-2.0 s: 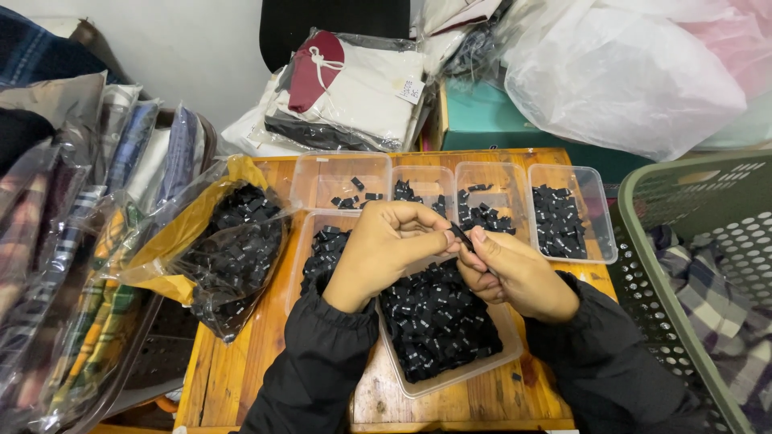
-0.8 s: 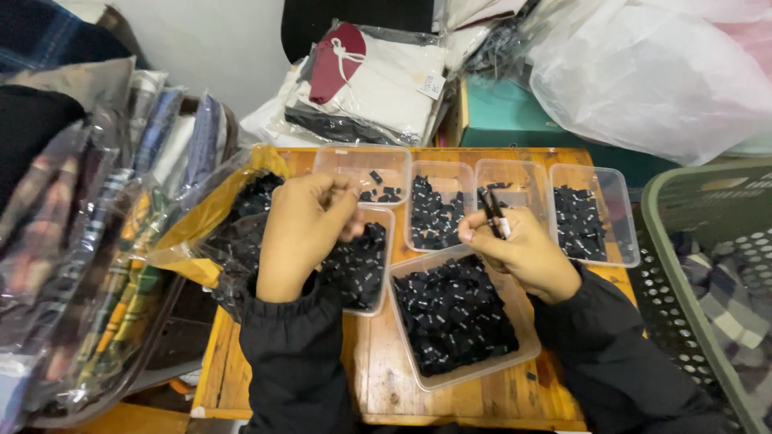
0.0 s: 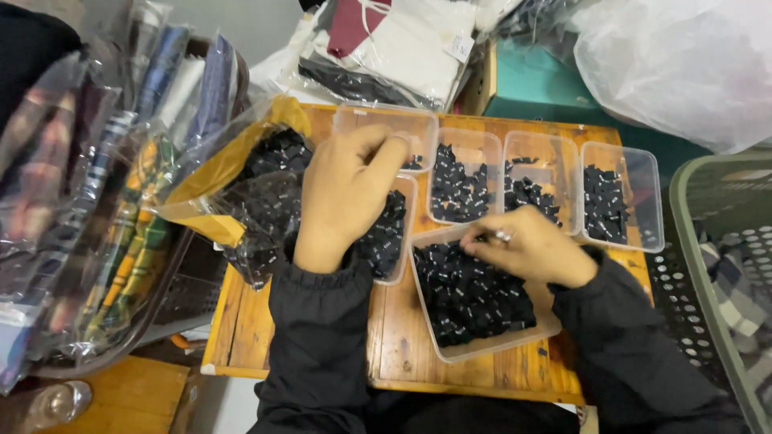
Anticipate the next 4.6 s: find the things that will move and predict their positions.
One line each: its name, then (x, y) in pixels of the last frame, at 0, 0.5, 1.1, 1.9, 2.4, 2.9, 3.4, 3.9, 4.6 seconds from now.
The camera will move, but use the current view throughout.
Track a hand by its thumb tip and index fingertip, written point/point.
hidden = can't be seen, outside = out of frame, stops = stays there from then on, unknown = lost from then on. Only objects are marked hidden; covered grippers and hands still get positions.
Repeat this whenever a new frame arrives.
black thread snips: (493, 236) (469, 267) (519, 239) (538, 257) (540, 266) (531, 276) (523, 271) (507, 275) (505, 276)
small black fabric label: hidden hidden hidden (499, 265) (507, 277) (497, 287) (492, 266) (491, 259) (495, 268)
left hand: (399, 147)/(401, 176) (431, 161)/(431, 185) (455, 192)/(454, 204) (491, 274)/(495, 262) (514, 293)/(513, 286) (504, 297)/(505, 288) (482, 267)/(486, 263) (489, 263)/(486, 257) (490, 264)/(490, 259)
right hand: (465, 249)/(457, 241) (461, 277)/(466, 275) (496, 258)/(517, 264) (509, 267)/(497, 266) (508, 276)/(497, 281) (495, 283)/(491, 280) (527, 249)/(498, 282) (512, 258)/(504, 295) (509, 259)/(512, 297)

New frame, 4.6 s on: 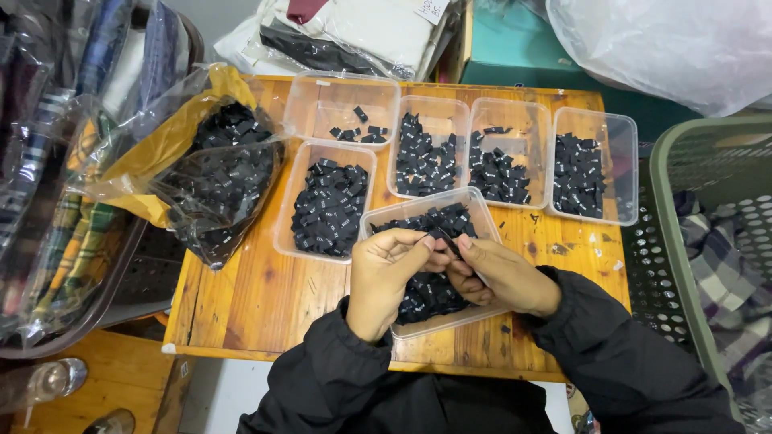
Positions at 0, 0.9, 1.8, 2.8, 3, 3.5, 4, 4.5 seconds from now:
black thread snips: (457, 252) (457, 247) (494, 219) (481, 232) stops
small black fabric label: (439, 244) (435, 237) (454, 241) (444, 246) (446, 248) (448, 248) (455, 258) (450, 255)
left hand: (433, 239)/(435, 235) (432, 240)/(436, 236) (444, 253)/(445, 242) (436, 247)/(436, 237) (444, 251)/(441, 242) (450, 258)/(448, 246) (456, 263)/(453, 256) (444, 253)/(445, 248)
right hand: (460, 234)/(464, 273) (461, 230)/(466, 271) (465, 228)/(464, 226) (455, 252)/(455, 249) (452, 254)/(450, 247) (456, 250)/(453, 245) (454, 249)/(451, 247) (460, 243)/(452, 242)

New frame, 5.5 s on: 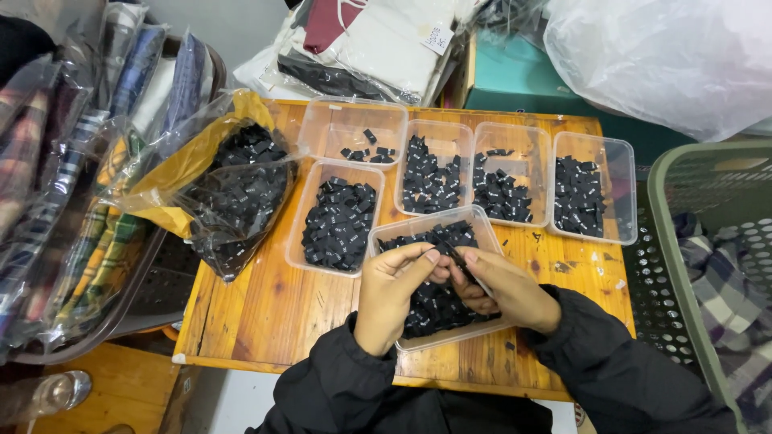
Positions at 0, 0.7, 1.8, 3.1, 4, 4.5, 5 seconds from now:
right hand: (466, 252)/(450, 276) (465, 252)/(461, 286) stops

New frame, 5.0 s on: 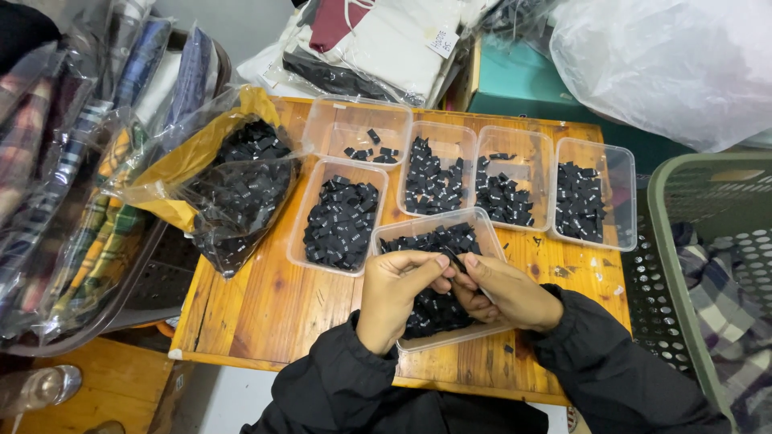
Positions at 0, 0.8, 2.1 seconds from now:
black thread snips: (461, 266) (461, 266) (538, 232)
small black fabric label: (450, 259) (450, 260) (490, 243)
right hand: (467, 250)/(467, 284) (466, 251)/(469, 285) (500, 245)/(501, 250)

